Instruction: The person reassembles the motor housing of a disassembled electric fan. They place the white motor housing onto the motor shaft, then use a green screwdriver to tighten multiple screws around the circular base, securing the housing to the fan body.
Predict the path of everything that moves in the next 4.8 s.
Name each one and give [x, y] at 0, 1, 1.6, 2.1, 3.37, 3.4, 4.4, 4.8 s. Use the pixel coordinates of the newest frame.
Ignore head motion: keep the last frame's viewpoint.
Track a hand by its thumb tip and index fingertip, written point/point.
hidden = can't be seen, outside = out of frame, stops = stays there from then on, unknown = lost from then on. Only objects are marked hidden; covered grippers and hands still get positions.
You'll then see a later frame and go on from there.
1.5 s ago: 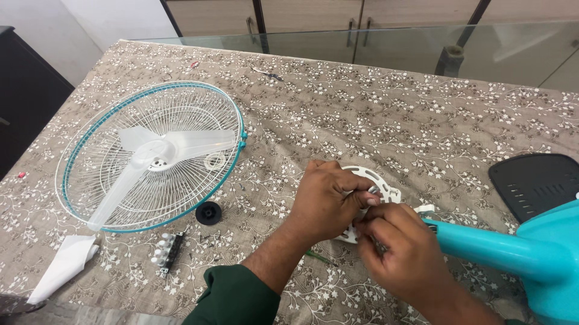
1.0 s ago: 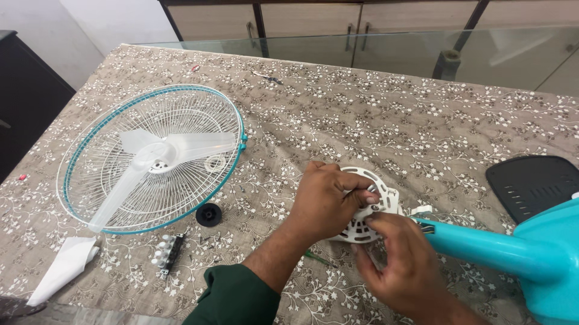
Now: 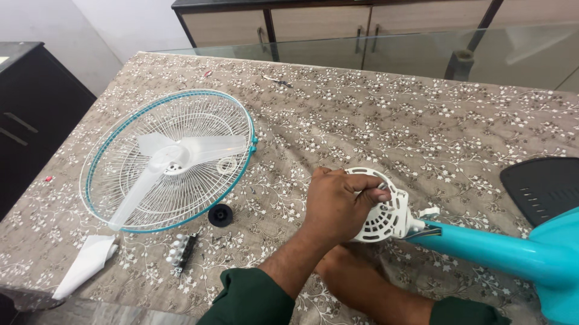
teal fan body with white motor housing: [489, 252] [505, 255] stops
green screwdriver: [351, 242] [413, 199] [410, 197] [404, 194] [394, 200] [395, 200] [397, 200] [394, 206]
right hand: [327, 274]/[314, 267] [407, 204]/[445, 179] [408, 201]/[437, 179] [409, 198]/[425, 174] [407, 203]/[416, 183] [407, 203]/[416, 184] [398, 194]/[414, 179] [392, 201]/[407, 187]

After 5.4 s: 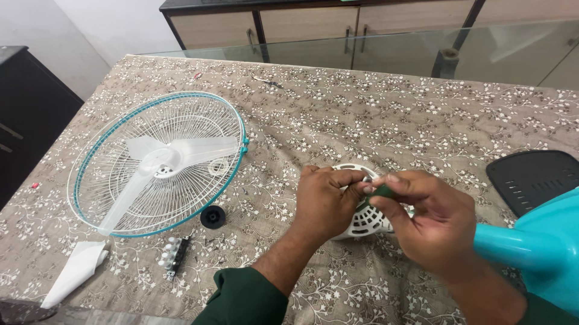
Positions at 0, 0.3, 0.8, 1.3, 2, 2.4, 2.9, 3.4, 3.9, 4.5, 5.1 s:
teal fan body with white motor housing: [493, 245] [488, 242] [485, 243] [446, 229] [507, 245] [507, 244] [490, 243] stops
green screwdriver: [377, 193] [377, 197] [381, 197] [447, 192] [411, 186] [404, 182] [403, 182] [397, 175] [397, 175] [401, 182] [400, 187]
left hand: [372, 186]/[367, 183] [366, 181]/[364, 180] [371, 180]/[366, 180] [362, 191]/[354, 157] [354, 229]/[321, 161] [355, 225]/[324, 163] [367, 237]/[327, 163] [366, 234]/[332, 165] [352, 195]/[333, 146] [370, 200]/[374, 187] [371, 191]/[371, 188]
right hand: [382, 203]/[391, 184] [382, 204]/[393, 185] [379, 198]/[401, 184] [453, 186]/[487, 174] [418, 188]/[445, 170] [414, 187]/[434, 165] [400, 182]/[429, 168] [388, 186]/[414, 155] [392, 186]/[413, 157] [392, 193]/[419, 156] [388, 196]/[417, 171]

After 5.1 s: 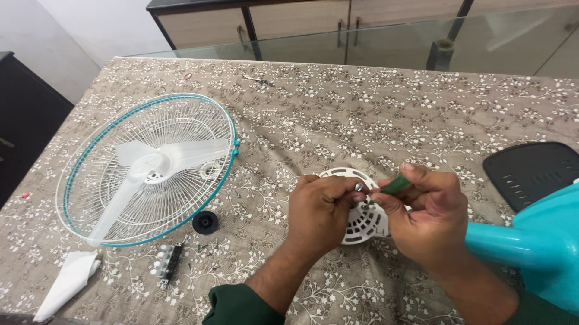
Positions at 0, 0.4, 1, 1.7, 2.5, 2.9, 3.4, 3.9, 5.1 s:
teal fan body with white motor housing: [486, 243] [487, 246] [483, 246] [484, 247] [484, 245] [483, 245] [487, 246] [483, 247] [447, 240]
green screwdriver: [391, 188] [387, 183] [385, 182] [392, 180] [390, 173] [389, 175] [388, 175] [391, 178] hidden
left hand: [361, 193]/[361, 190] [363, 192]/[364, 188] [362, 190]/[361, 189] [366, 191]/[363, 188] [367, 191]/[365, 187] [366, 190]/[363, 190] [366, 191]/[365, 187] [366, 194]/[364, 192] [362, 252]/[327, 185]
right hand: [379, 197]/[407, 171] [385, 193]/[401, 165] [379, 192]/[398, 161] [378, 187]/[411, 159] [381, 191]/[405, 158] [376, 185]/[406, 158] [384, 188]/[406, 157] [376, 183]/[408, 159] [438, 258]/[431, 205]

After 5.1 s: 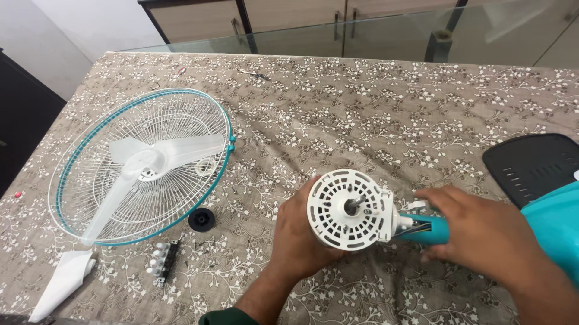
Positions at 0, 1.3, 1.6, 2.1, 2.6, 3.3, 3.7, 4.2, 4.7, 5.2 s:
teal fan body with white motor housing: [443, 230] [478, 171] [479, 175] [473, 163] [461, 162] [461, 162] [447, 154] stops
green screwdriver: hidden hidden hidden [414, 218] [458, 216] [439, 222] [413, 248] [405, 256] [411, 255] [417, 253]
left hand: [357, 244]/[321, 178] [319, 201]/[319, 161] [313, 209]/[312, 162] [330, 205]/[333, 207] [329, 202]/[338, 208] [334, 213]/[335, 223] [354, 261]/[345, 256] [382, 292]/[372, 274] [336, 280]/[333, 263] [218, 270]/[205, 258]
right hand: [434, 249]/[427, 196] [409, 174]/[397, 159] [397, 188]/[413, 175] [417, 199]/[413, 206] [470, 203]/[458, 208] [443, 218]/[439, 217] [423, 269]/[414, 258] [408, 277]/[412, 265] [375, 272]/[379, 261] [277, 263]/[280, 253]

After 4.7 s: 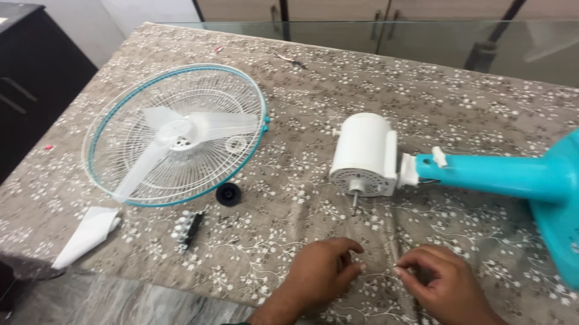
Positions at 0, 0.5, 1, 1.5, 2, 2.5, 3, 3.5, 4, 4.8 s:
round fan grille with translucent blades: [175, 135] [175, 135] [175, 135] [175, 135] [175, 135] [183, 136] [173, 126] [109, 82] [168, 124] [185, 117]
black switch block with white buttons: [186, 229] [186, 229] [186, 229] [186, 229] [178, 230] [200, 222] stops
left hand: [361, 270]/[358, 255] [244, 244]/[233, 231] [229, 244]/[221, 235] [202, 247]/[176, 229] [184, 240]/[169, 236] [150, 196]/[164, 205] [134, 185]/[144, 188] [58, 160]/[76, 162] [143, 187]/[148, 188] [180, 162]/[132, 149]
right hand: [397, 271]/[402, 261] [302, 247]/[306, 238] [290, 232]/[295, 221] [255, 266]/[247, 231] [244, 262]/[246, 223] [244, 259]/[248, 231] [244, 254]/[249, 232] [244, 249]/[252, 233] [256, 260]/[270, 256] [414, 272]/[427, 271]

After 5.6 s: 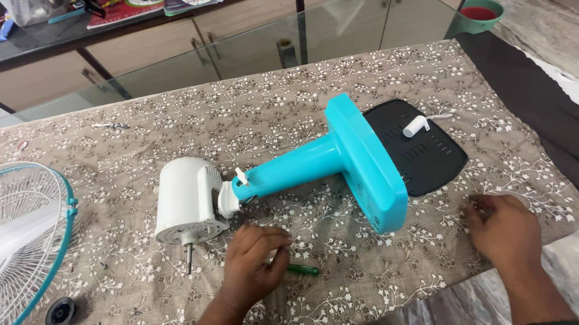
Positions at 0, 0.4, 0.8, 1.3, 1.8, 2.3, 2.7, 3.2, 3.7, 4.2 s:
teal fan body with white motor housing: [303, 165] [303, 165] [303, 165] [303, 165] [338, 157] [330, 136] [307, 135] [311, 143] [301, 145] [295, 148]
left hand: [284, 245]/[284, 244] [258, 251]/[260, 246] [242, 253]/[243, 253] [185, 263]/[184, 249] [221, 253]/[219, 245] [204, 204]/[203, 205] [220, 179]/[219, 180] [235, 207]/[233, 204] [204, 221]/[197, 194] [234, 280]/[227, 275]
right hand: [465, 207]/[476, 198] [495, 214]/[505, 217] [494, 203]/[495, 198] [503, 177]/[509, 188] [334, 237]/[343, 238] [326, 235]/[340, 236] [326, 238]/[335, 238] [326, 236]/[338, 238] [328, 240]/[338, 239] [317, 265]/[310, 266]

